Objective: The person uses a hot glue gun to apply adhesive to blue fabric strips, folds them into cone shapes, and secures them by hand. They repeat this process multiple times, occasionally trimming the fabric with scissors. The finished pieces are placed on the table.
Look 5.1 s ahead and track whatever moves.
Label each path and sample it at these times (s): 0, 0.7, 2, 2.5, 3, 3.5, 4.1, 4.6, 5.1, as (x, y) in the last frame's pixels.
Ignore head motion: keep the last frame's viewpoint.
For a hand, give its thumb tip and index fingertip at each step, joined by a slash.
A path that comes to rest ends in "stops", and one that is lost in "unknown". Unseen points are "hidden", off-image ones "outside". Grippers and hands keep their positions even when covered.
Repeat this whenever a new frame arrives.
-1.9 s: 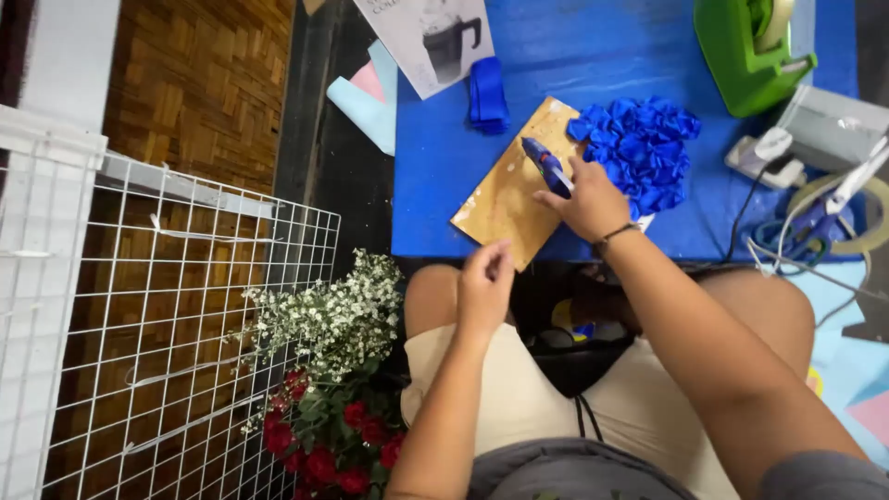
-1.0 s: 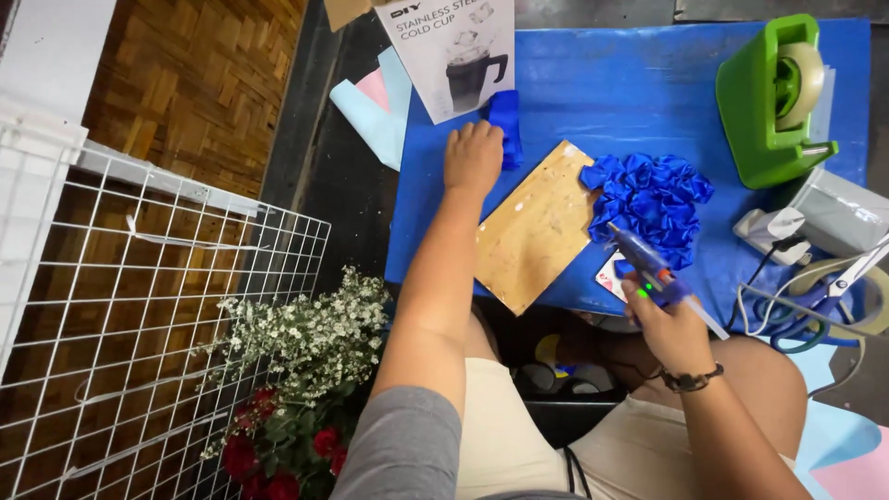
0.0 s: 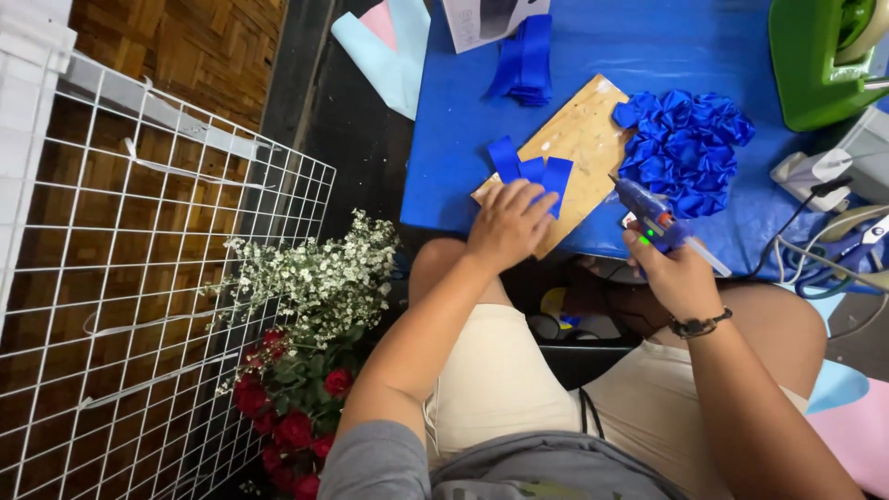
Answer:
blue hot glue gun: (653, 215) (649, 212) (606, 189) (593, 179) (591, 175) (590, 182) (593, 198) (597, 209) (629, 149)
blue satin ribbon strip: (532, 171) (513, 168) (479, 156) stops
blue satin ribbon strip: (503, 157) (498, 152) (466, 173) stops
left hand: (550, 217)/(556, 196) (523, 200)/(524, 187) (550, 208)/(545, 186) (544, 207)/(541, 186) (544, 207)/(543, 186) (544, 208)/(543, 185) (544, 207)/(542, 187) (545, 207)/(544, 186) (545, 203)/(541, 175)
right hand: (628, 236)/(627, 236) (625, 233)/(625, 231) (600, 216)/(612, 212) (573, 201)/(599, 190) (577, 200)/(597, 186) (576, 203)/(601, 197) (578, 221)/(598, 210) (590, 235)/(607, 217) (611, 172)/(620, 178)

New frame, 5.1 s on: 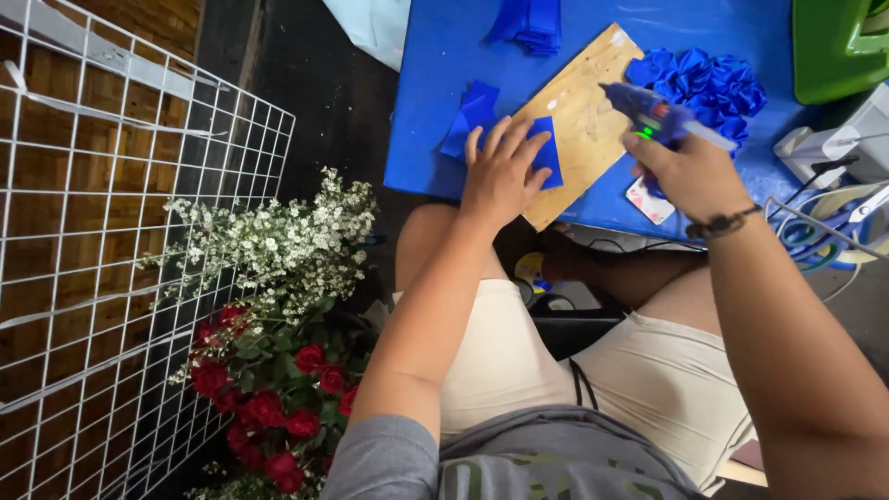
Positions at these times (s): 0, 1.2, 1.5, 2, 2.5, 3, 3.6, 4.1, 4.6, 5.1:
blue hot glue gun: (651, 114) (601, 101) stops
blue satin ribbon strip: (547, 153) (528, 203) (526, 200) (543, 183) (540, 184) (542, 184) (550, 184) (568, 178) (579, 163) (582, 169)
left hand: (547, 169)/(546, 137) (555, 171)/(563, 158) (557, 170)/(560, 156) (535, 175)/(541, 171) (533, 174)/(545, 173) (533, 173)/(546, 170) (542, 170)/(563, 177) (559, 156)/(564, 162) (577, 145)/(569, 128) (573, 173)/(561, 133)
right hand: (629, 139)/(635, 145) (564, 181)/(560, 166) (566, 181)/(558, 171) (578, 177)/(570, 168) (575, 182)/(565, 183) (574, 185)/(566, 182) (584, 194)/(565, 185) (630, 186)/(615, 162) (602, 224)/(610, 199) (599, 196)/(602, 191)

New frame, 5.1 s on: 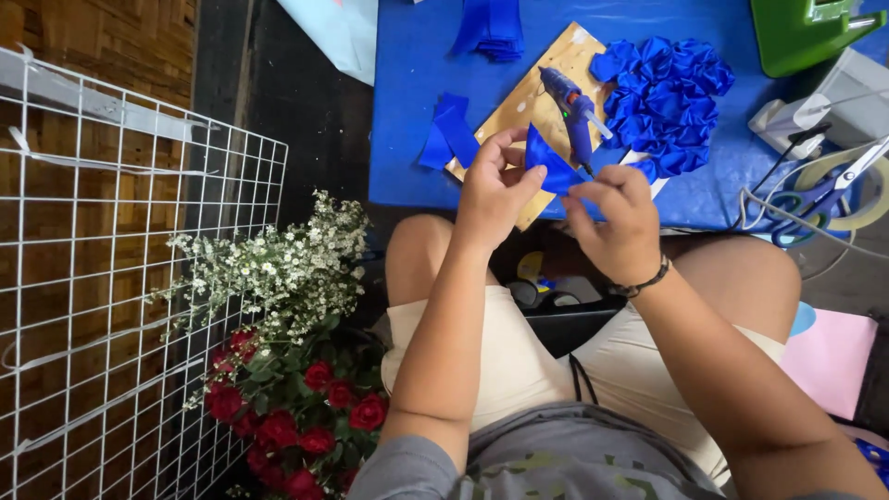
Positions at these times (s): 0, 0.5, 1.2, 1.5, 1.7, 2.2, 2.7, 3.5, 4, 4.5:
blue satin ribbon strip: (551, 167) (548, 159) (553, 150) (549, 153) (555, 159) (563, 157) (571, 153) (562, 158) (551, 163) (547, 161)
left hand: (543, 171)/(528, 134) (544, 173)/(532, 131) (556, 173)/(526, 118) (549, 175)/(522, 114) (549, 177)/(525, 116) (549, 177)/(523, 116) (558, 184)/(522, 121) (562, 183)/(531, 121) (563, 181)/(535, 130) (561, 179)/(525, 128)
right hand: (572, 191)/(573, 186) (571, 174)/(577, 165) (571, 171)/(574, 178) (588, 179)/(577, 164) (583, 186)/(573, 188) (574, 174)/(584, 163) (581, 168)/(587, 173) (588, 148)/(585, 138) (585, 157)/(571, 156) (591, 170)/(560, 166)

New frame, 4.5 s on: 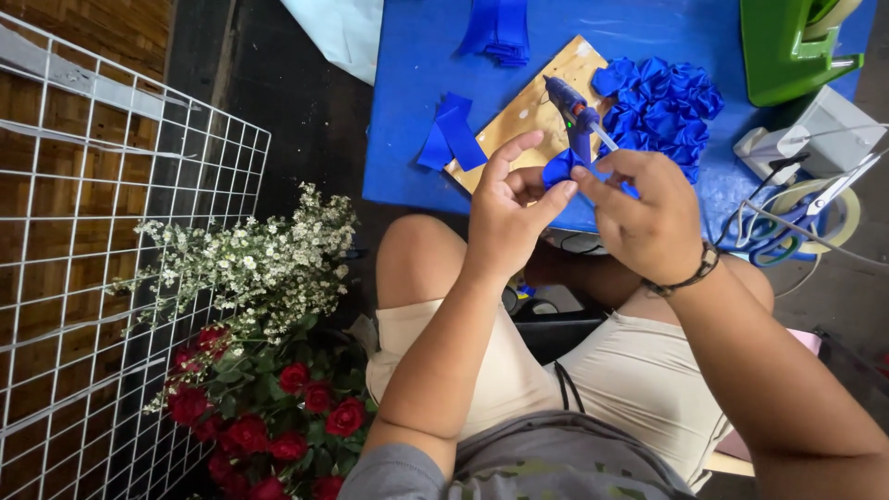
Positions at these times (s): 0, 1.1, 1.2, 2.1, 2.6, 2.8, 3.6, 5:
blue hot glue gun: (572, 108) (572, 108) (572, 108) (572, 108) (572, 108) (572, 108) (572, 108) (630, 129)
blue satin ribbon strip: (561, 169) (584, 172) (583, 172) (574, 174) (587, 179) (562, 243) hidden hidden
blue satin ribbon strip: (460, 137) (460, 137) (460, 137) (460, 137) (460, 137) (460, 137) (469, 119) (519, 150)
left hand: (574, 189)/(540, 135) (581, 198)/(556, 145) (584, 196)/(558, 145) (569, 191)/(548, 147) (548, 174)/(520, 131) (453, 163)/(434, 128) (476, 156)/(478, 152) (522, 158)/(508, 138)
right hand: (605, 182)/(575, 176) (604, 173)/(598, 193) (604, 174)/(596, 197) (590, 191)/(585, 169) (610, 175)/(607, 176) (579, 236)/(574, 237) (603, 156)/(614, 141) (603, 157)/(605, 154)

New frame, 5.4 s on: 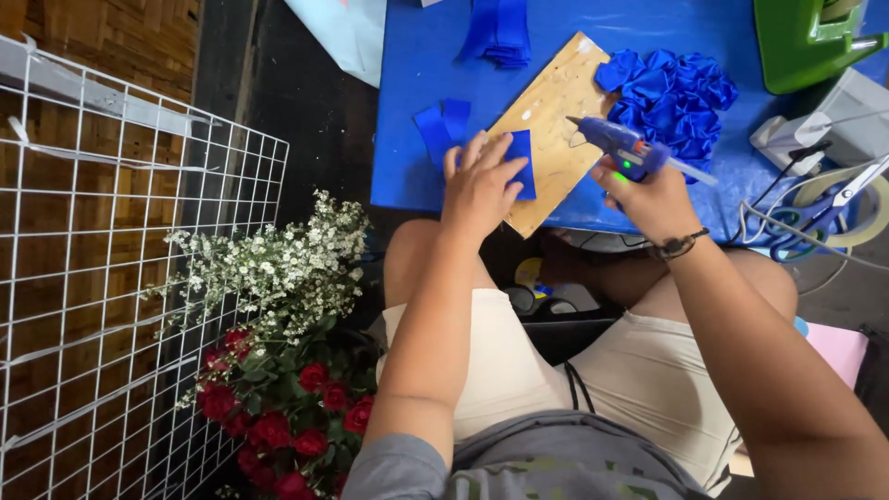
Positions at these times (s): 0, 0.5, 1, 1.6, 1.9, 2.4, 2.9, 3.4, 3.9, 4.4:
blue hot glue gun: (621, 144) (577, 152) (573, 149) (573, 148) (575, 153) (579, 166) (617, 158) (589, 105) (576, 105) (576, 103)
blue satin ribbon strip: (520, 164) (522, 159) (520, 161) (521, 161) (521, 161) (522, 161) (522, 161) (518, 161) (510, 170) (507, 209)
left hand: (515, 187)/(524, 164) (519, 185)/(522, 162) (517, 187)/(524, 161) (517, 187)/(525, 160) (517, 187)/(524, 161) (519, 187)/(524, 161) (518, 187)/(526, 156) (500, 149)/(494, 128) (492, 149)/(490, 139) (488, 167)/(489, 155)
right hand: (597, 173)/(601, 172) (566, 175)/(583, 161) (557, 169)/(577, 158) (556, 169)/(581, 164) (558, 175)/(583, 170) (563, 186)/(589, 180) (598, 193)/(611, 176) (569, 131)/(582, 134) (570, 151)/(580, 131) (540, 251)/(533, 229)

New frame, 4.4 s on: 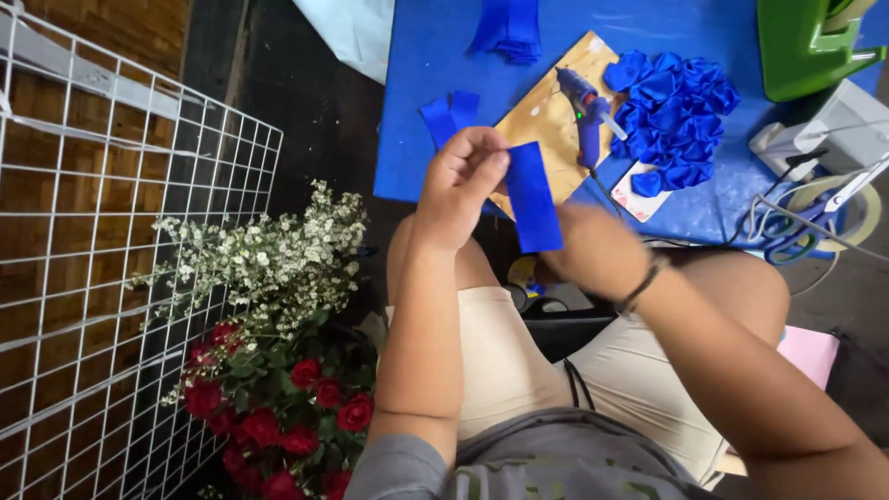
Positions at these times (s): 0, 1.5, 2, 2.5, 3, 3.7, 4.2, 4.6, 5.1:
blue satin ribbon strip: (532, 197) (523, 187) (522, 190) (524, 190) (532, 189) (534, 185) (538, 183) (546, 171) (554, 175)
left hand: (506, 157)/(507, 144) (515, 173)/(523, 176) (513, 173)/(523, 178) (515, 174)/(523, 178) (514, 180)/(535, 181) (510, 180)/(535, 180) (518, 181)/(536, 180) (535, 166)/(534, 168) (542, 169)/(524, 139)
right hand: (548, 245)/(541, 223) (555, 178)/(549, 168) (557, 186)/(553, 188) (556, 189)/(548, 186) (561, 187)/(548, 185) (563, 192)/(546, 190) (568, 191)/(556, 188) (590, 205)/(581, 186) (576, 208)/(571, 202)

